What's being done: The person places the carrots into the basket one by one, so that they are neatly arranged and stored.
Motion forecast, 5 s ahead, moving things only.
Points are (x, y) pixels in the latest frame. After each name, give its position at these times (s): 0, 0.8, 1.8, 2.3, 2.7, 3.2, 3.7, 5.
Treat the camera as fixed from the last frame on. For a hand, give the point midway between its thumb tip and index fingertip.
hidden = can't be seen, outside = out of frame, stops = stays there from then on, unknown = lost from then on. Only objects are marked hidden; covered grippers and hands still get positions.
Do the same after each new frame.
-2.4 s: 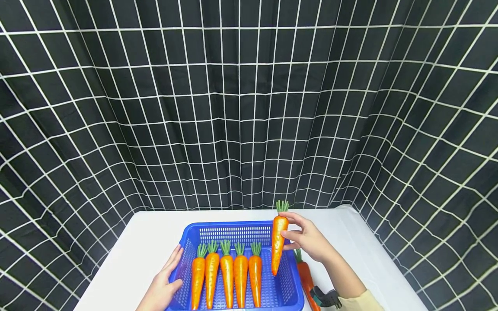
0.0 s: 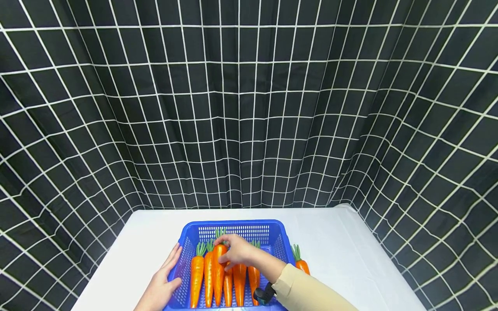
right hand: (221, 255) (224, 254) (250, 233) (267, 230) (281, 229) (297, 237) (305, 252) (309, 258)

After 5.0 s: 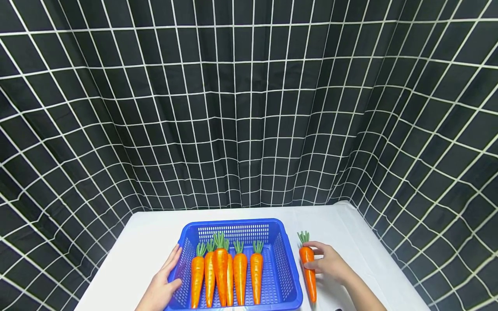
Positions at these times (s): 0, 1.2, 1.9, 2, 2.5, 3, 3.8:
orange carrot with green top: (309, 271) (293, 238) (266, 238) (263, 239) (249, 246) (238, 256) hidden
right hand: (309, 256) (295, 222) (269, 221) (266, 222) (251, 230) (239, 241) unknown

